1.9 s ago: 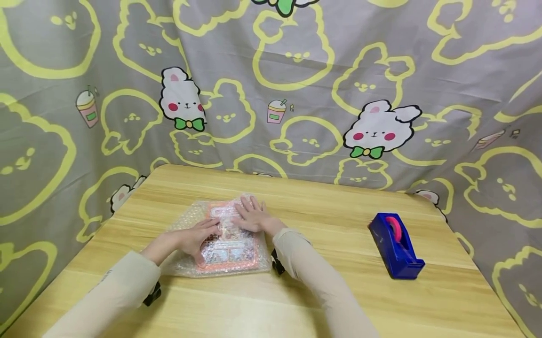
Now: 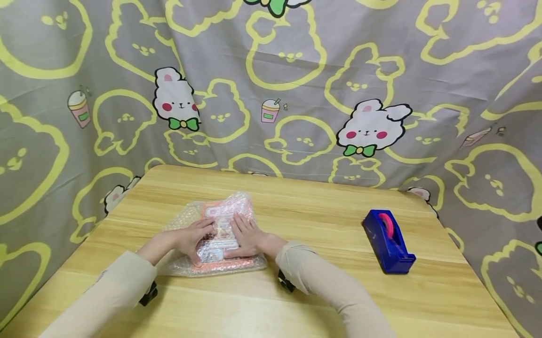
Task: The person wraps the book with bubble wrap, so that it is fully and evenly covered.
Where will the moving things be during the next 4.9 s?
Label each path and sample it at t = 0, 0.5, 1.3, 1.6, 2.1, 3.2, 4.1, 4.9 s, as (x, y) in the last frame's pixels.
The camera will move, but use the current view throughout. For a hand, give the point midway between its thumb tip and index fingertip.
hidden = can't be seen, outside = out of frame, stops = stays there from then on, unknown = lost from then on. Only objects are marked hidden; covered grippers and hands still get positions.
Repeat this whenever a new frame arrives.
clear bubble wrap sheet: (213, 238) (213, 238) (209, 238) (209, 238) (209, 237) (222, 236) (229, 235) (228, 237)
left hand: (207, 252) (204, 250) (160, 244) (158, 242) (157, 234) (188, 221) (207, 220) (226, 238)

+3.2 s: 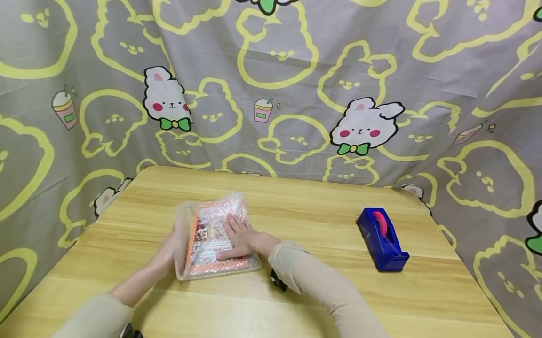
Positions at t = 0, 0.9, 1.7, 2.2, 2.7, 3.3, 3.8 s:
left hand: (180, 223) (200, 221) (219, 239) (219, 240) (217, 243) unknown
right hand: (218, 239) (225, 220) (225, 235) (226, 236) (228, 235) (241, 240) (272, 241)

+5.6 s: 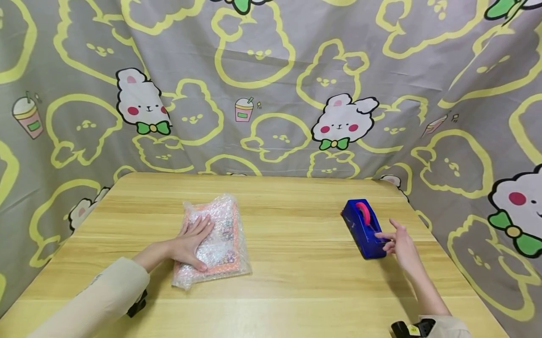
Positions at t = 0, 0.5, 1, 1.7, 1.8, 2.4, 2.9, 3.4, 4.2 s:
strip of clear tape: hidden (377, 233) (380, 234) (381, 242) (382, 243) stops
right hand: (400, 222) (401, 225) (407, 228) (394, 244) (393, 244) (395, 242) (386, 241) stops

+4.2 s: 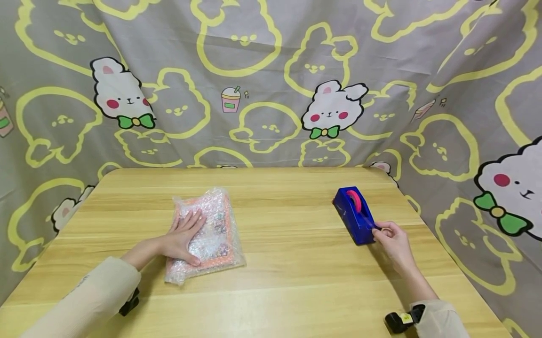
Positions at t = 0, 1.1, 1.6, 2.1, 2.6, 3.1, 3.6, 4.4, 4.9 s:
strip of clear tape: (376, 232) (364, 234) (307, 233) (258, 230) (221, 233) (216, 234) stops
right hand: (374, 229) (366, 223) (302, 218) (253, 210) (215, 218) (210, 222) (209, 225) stops

